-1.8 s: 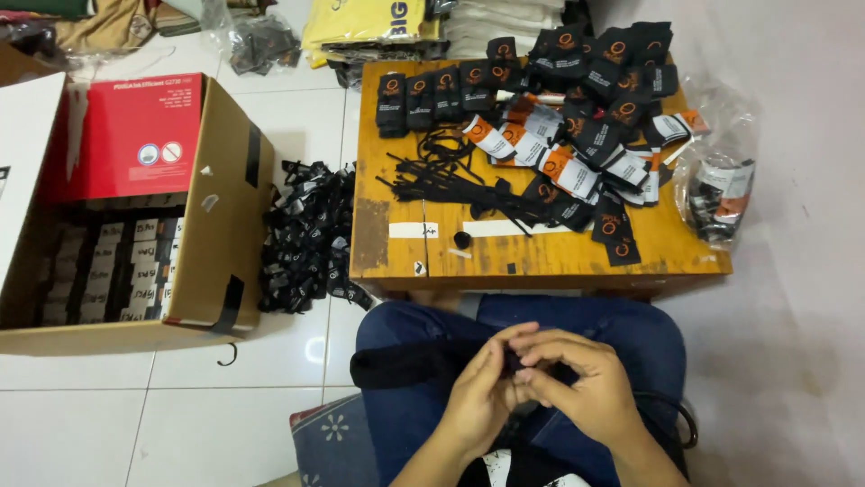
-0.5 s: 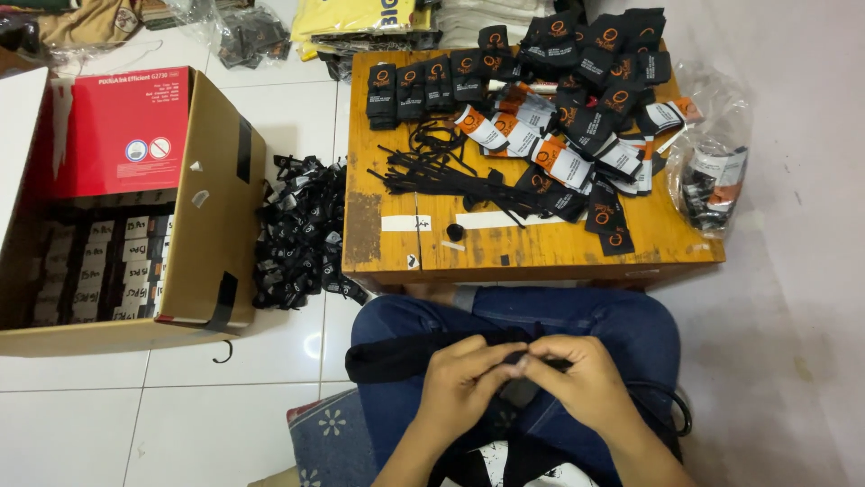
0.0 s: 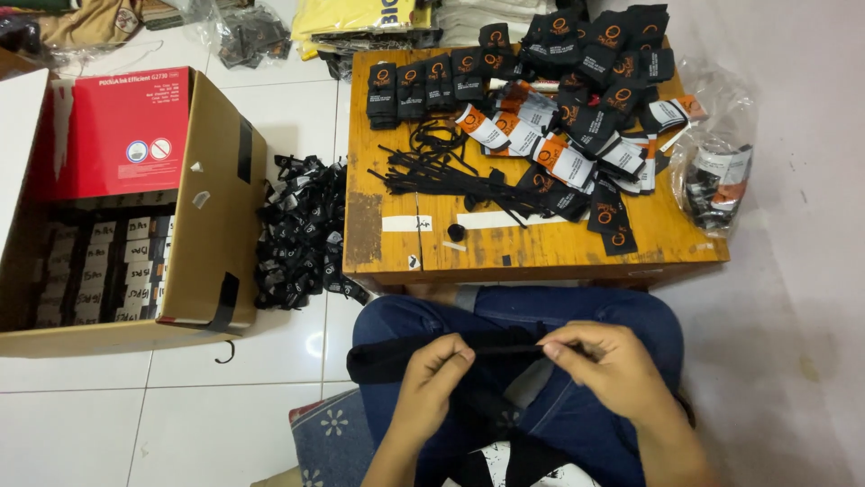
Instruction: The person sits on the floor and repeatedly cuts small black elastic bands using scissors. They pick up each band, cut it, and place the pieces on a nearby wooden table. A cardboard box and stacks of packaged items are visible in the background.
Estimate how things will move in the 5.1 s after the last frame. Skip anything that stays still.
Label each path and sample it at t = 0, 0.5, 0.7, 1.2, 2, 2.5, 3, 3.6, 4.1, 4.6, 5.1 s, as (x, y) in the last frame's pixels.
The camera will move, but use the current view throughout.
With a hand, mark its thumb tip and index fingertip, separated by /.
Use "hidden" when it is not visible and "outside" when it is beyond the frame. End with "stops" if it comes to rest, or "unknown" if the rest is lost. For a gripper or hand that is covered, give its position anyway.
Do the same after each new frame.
black elastic band: (507, 350) (521, 340) (531, 341) (582, 368) (564, 357) (592, 368) (577, 345) (569, 349) (537, 357) (529, 348) (556, 378)
left hand: (469, 352)/(461, 377) (474, 355)/(438, 385) (482, 363)/(450, 394) (549, 450)/(505, 459) (515, 405)/(484, 436) (567, 434)/(521, 450) (530, 392)/(539, 391) (512, 379)/(519, 387) (505, 371)/(510, 390) (494, 370)/(507, 386) (520, 409)/(514, 431)
right hand: (546, 350)/(540, 349) (572, 334)/(571, 313) (579, 322)/(582, 305) (630, 297)/(657, 302) (611, 301)/(603, 307) (646, 277)/(658, 278) (628, 290)/(632, 258) (629, 288)/(651, 294) (564, 324)/(563, 329) (562, 337)/(555, 318) (602, 348)/(580, 311)

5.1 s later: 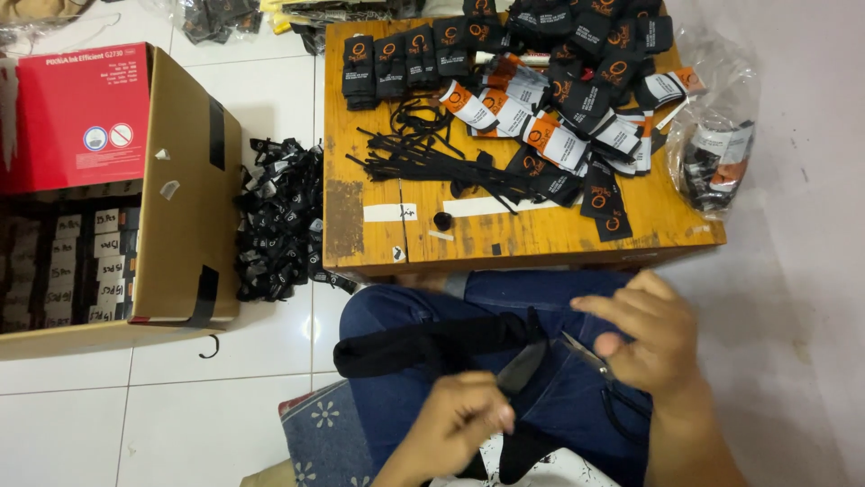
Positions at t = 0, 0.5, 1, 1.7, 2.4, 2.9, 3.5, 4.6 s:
black elastic band: (551, 377) (522, 361) (491, 346) (435, 358) (457, 192) hidden hidden hidden
black elastic band: (443, 221) (443, 221) (443, 221) (443, 221) (443, 221) (443, 220) (515, 348) (509, 360)
left hand: (514, 410)/(509, 431) (451, 389)/(436, 404) (440, 351)/(441, 356) (287, 327)/(310, 335) (356, 164)/(352, 174) (452, 232)/(439, 202) (526, 356)/(515, 352) (484, 339)/(490, 373)
right hand: (600, 347)/(575, 305) (570, 347)/(567, 336) (544, 342)/(547, 330) (522, 364)/(522, 377) (564, 223)/(567, 225) (529, 248)/(533, 246) (510, 355)/(508, 332) (524, 344)/(516, 360)

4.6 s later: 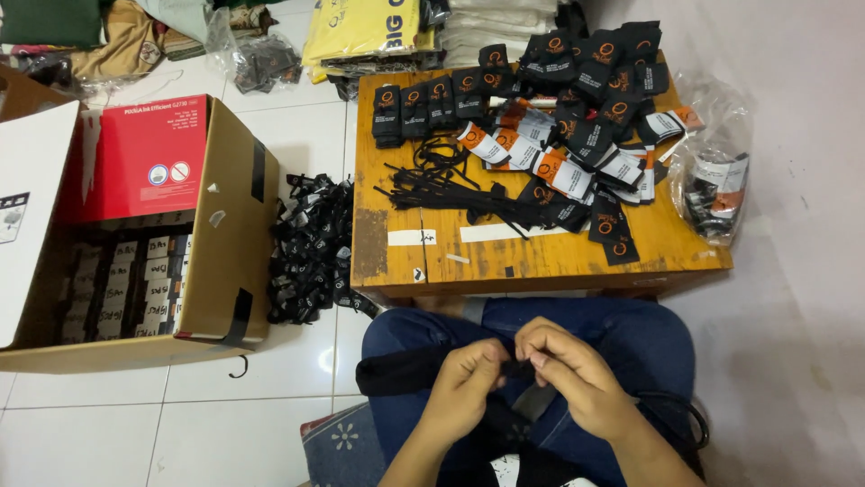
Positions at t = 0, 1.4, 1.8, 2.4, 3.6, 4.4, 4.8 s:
black elastic band: (516, 365) (496, 352) (485, 346) (488, 340) (458, 329) (456, 332) (465, 328)
left hand: (494, 348)/(501, 382) (470, 335)/(471, 330) (443, 330)/(447, 327) (433, 322)/(436, 316) (347, 295)/(357, 293) (332, 297)/(345, 292) (356, 300)/(358, 307)
right hand: (531, 353)/(525, 369) (517, 376)/(520, 387) (533, 362)/(522, 348) (529, 361)/(519, 329) (544, 366)/(536, 365) (552, 373)/(546, 367) (574, 369)/(583, 371)

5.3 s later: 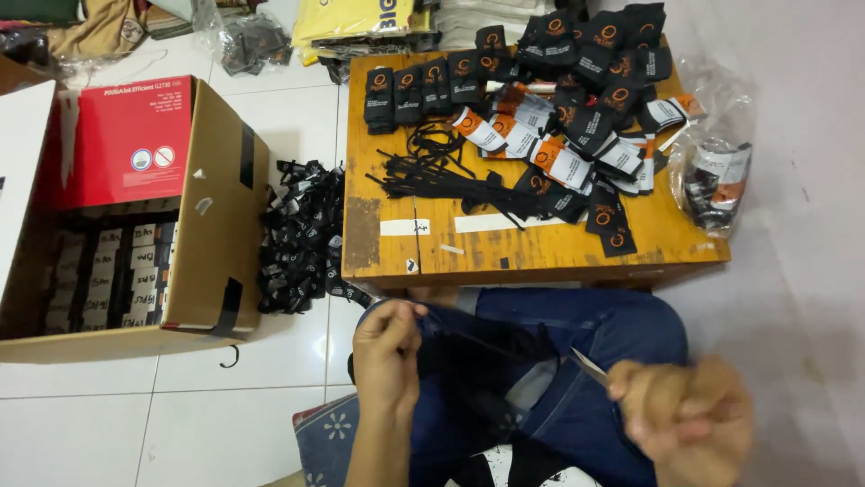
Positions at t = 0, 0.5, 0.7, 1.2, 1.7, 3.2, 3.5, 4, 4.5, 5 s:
black elastic band: (514, 349) (618, 376) (620, 377) (618, 388) (618, 381) (519, 306) (465, 184) hidden hidden hidden
left hand: (407, 306)/(414, 313) (512, 412)/(512, 410) (517, 415)/(534, 405) (543, 441)/(545, 430) (543, 439)/(530, 435) (415, 334)/(415, 337) (385, 162)/(367, 143) (470, 209)/(458, 197) (452, 217)/(460, 206) (475, 235)/(459, 206)
right hand: (691, 432)/(691, 417) (744, 333)/(742, 297) (737, 342)/(726, 329) (735, 319)/(725, 325) (737, 317)/(731, 331) (654, 261)/(671, 237) (556, 211)/(576, 180) (481, 209)/(481, 200) (469, 231)/(468, 198) (478, 226)/(475, 219)

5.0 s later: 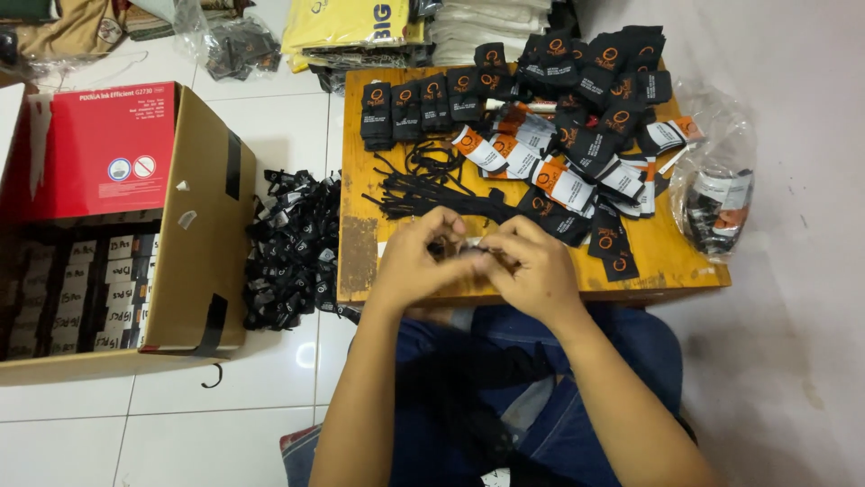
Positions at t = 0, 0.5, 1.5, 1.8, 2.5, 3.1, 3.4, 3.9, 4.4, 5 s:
black elastic band: (472, 249) (484, 252) (477, 256) (479, 261) (481, 250) (490, 256) (487, 261) (479, 242) (487, 228) (455, 241)
left hand: (481, 265)/(464, 234) (463, 239)/(474, 244) (472, 258)/(479, 250) (476, 259)/(481, 252) (472, 256)/(472, 247) (480, 263)/(481, 256) (477, 263)/(478, 255) (458, 238)/(459, 233) (442, 213)/(441, 211) (389, 191)/(390, 194)
right hand: (482, 254)/(480, 247) (497, 259)/(509, 272) (486, 263)/(487, 255) (490, 262)/(502, 259) (505, 240)/(493, 245) (486, 262)/(487, 253) (483, 283)/(485, 257) (496, 252)/(499, 247) (542, 230)/(542, 239) (508, 269)/(506, 307)

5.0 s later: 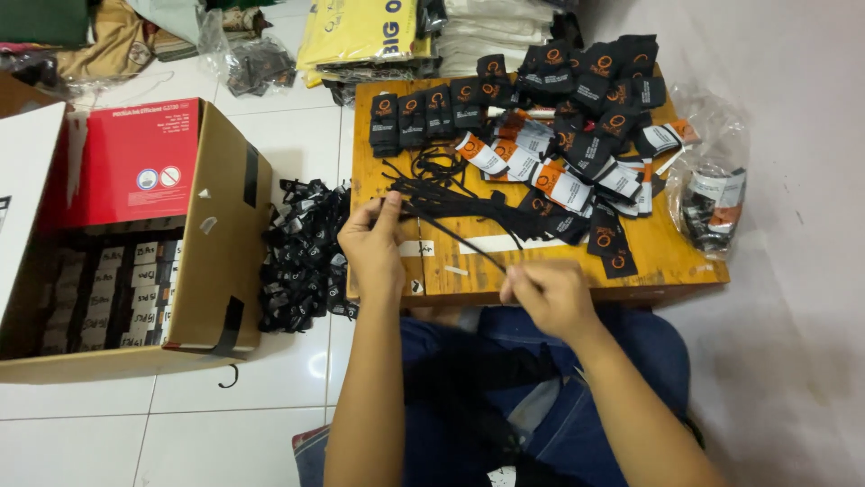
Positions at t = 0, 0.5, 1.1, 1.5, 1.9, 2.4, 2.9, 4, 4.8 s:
black elastic band: (457, 238) (485, 317) (484, 292) (457, 324) (457, 340) (467, 335) (453, 335) (463, 229) (463, 229)
left hand: (395, 193)/(396, 196) (438, 211)/(442, 220) (416, 212)/(432, 200) (434, 216)/(419, 239) (450, 221)/(428, 241) (448, 222)/(453, 227) (434, 218)/(437, 233) (336, 243)/(375, 189) (514, 364)/(516, 359)
right hand: (507, 263)/(506, 300) (534, 418)/(556, 439) (550, 360)/(559, 356) (489, 438)/(488, 444) (458, 458)/outside (465, 452)/(499, 450) (443, 460)/(461, 472) (532, 265)/(536, 262) (520, 351)/(521, 354)

